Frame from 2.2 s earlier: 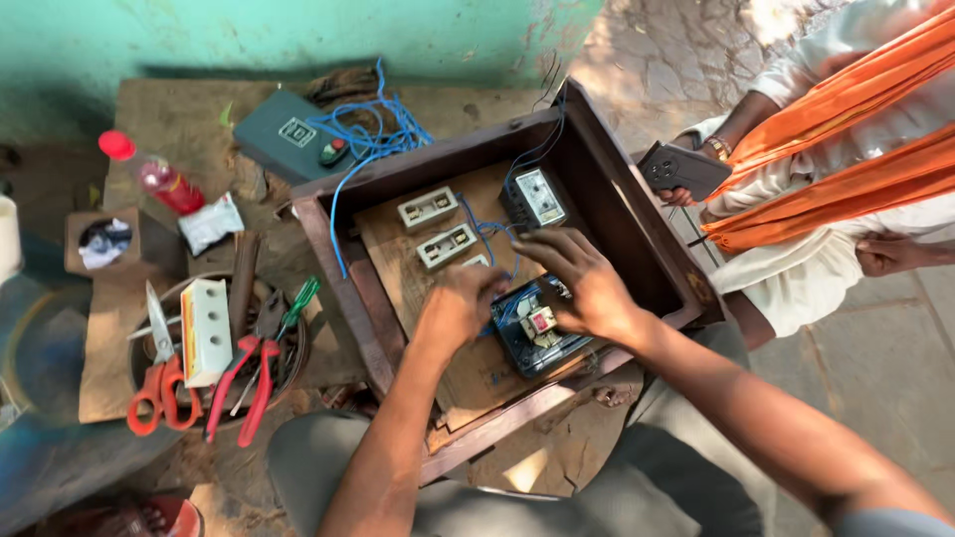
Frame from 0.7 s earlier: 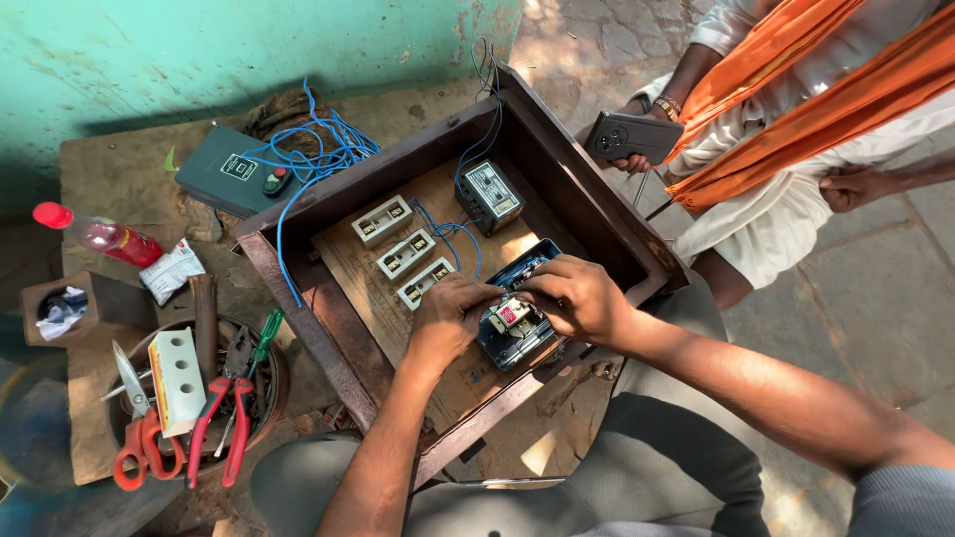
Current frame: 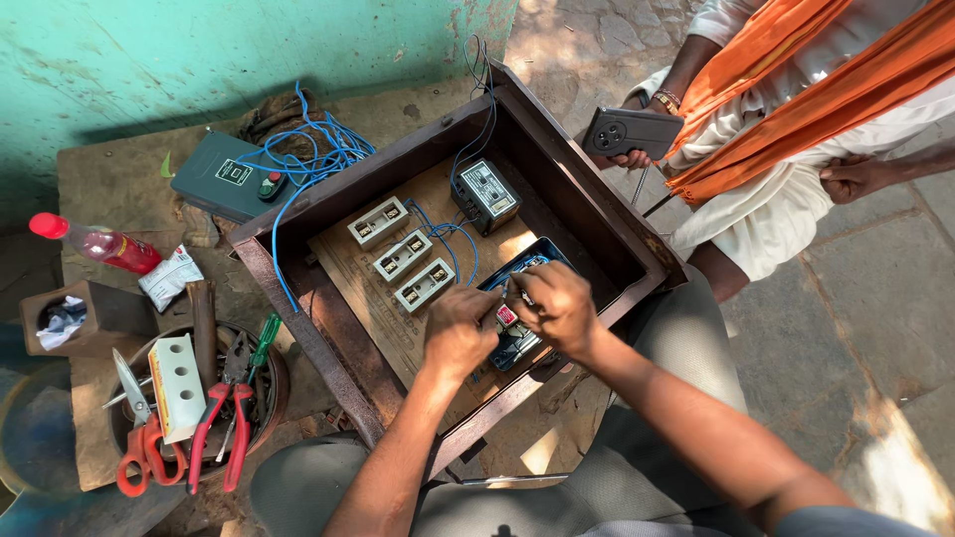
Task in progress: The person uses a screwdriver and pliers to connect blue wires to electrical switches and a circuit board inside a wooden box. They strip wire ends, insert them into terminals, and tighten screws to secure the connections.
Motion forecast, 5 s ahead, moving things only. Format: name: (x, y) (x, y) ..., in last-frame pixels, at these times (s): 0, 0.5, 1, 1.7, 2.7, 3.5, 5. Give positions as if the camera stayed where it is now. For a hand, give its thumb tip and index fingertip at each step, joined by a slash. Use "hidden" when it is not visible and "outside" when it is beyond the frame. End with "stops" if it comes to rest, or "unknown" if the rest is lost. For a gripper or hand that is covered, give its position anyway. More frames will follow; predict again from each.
short blue wire: (500, 283) (502, 283) (499, 283) (433, 287) (428, 289) (432, 265) (461, 269)
thin black wire: hidden hidden hidden (471, 248) (454, 233) (462, 242) (476, 234)
left hand: (493, 301)/(498, 290) (487, 305)/(498, 291) (495, 299)/(499, 293) (425, 250)/(418, 237) (422, 255)/(430, 245) (439, 261)/(431, 231) (459, 248)/(459, 240)
right hand: (514, 292)/(516, 276) (518, 289)/(511, 283) (516, 285)/(509, 282) (474, 273)/(482, 265) (455, 249)/(457, 247) (463, 254)/(469, 249) (461, 259)/(463, 252)

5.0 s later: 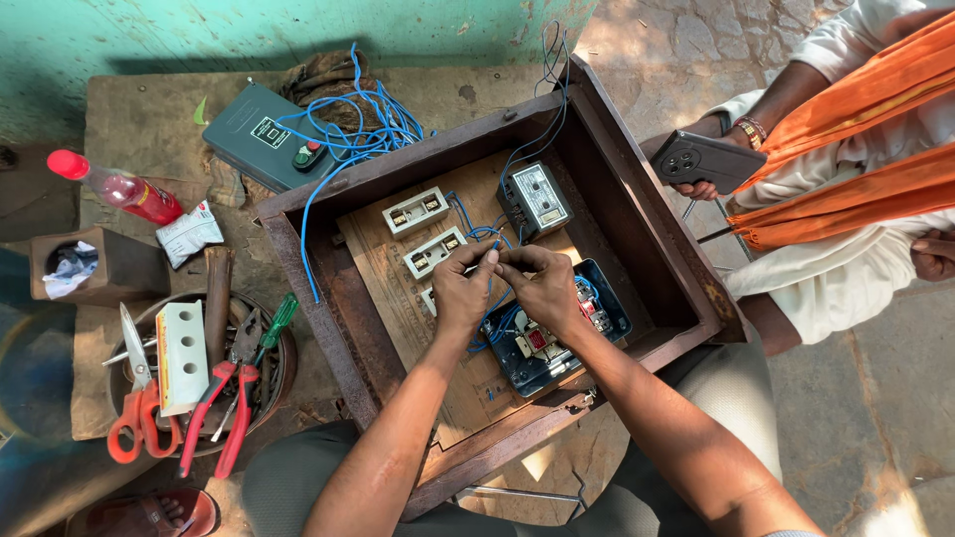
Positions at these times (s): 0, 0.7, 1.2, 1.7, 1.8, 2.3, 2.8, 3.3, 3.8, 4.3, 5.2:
short blue wire: (494, 276) (499, 271) (508, 270) (510, 273) (511, 273) (513, 272) (512, 273) (514, 275) stops
thin black wire: (516, 242) (515, 246) (523, 248) (523, 248) (522, 247) (524, 249) (524, 253) (524, 253) (524, 257) (526, 264) (530, 276)
left hand: (496, 254)/(497, 244) (501, 257)/(500, 252) (513, 267)/(514, 258) (513, 268)/(511, 262) (513, 269)/(510, 264) (513, 275)/(519, 266) (516, 276)/(516, 269) (512, 277)/(516, 272) (516, 279)/(519, 273) stops
right hand: (496, 266)/(499, 258) (510, 267)/(512, 252) (534, 260)/(528, 250) (537, 263)/(525, 253) (543, 263)/(525, 254) (546, 261)/(530, 255) (540, 269)/(532, 262) (539, 269)/(539, 254) (545, 280)/(535, 262) (538, 292)/(538, 280) (536, 287)/(538, 283)

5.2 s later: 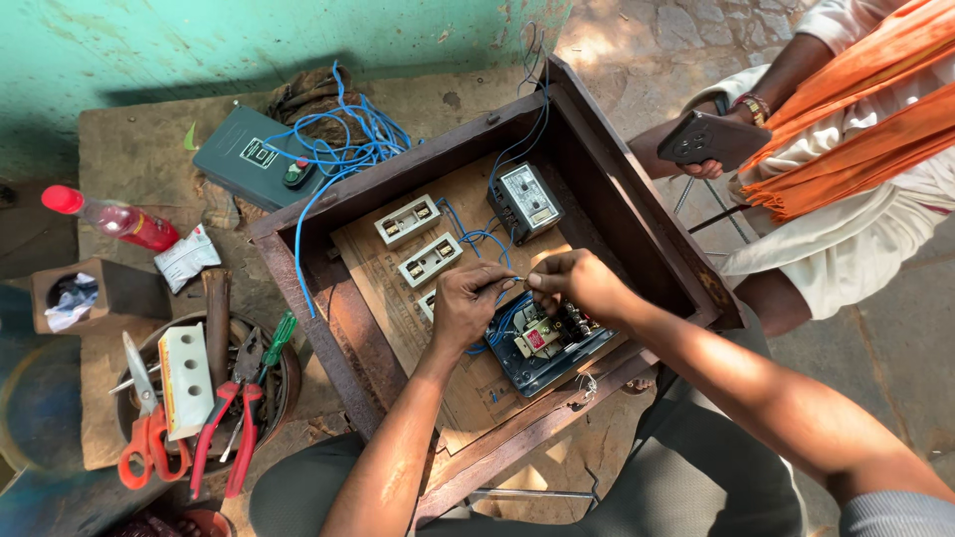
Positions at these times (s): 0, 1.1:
short blue wire: (512, 282) (464, 264)
thin black wire: (525, 276) (486, 241)
left hand: (510, 279)/(517, 278) (458, 276)/(456, 264)
right hand: (532, 287)/(534, 283) (478, 254)/(480, 244)

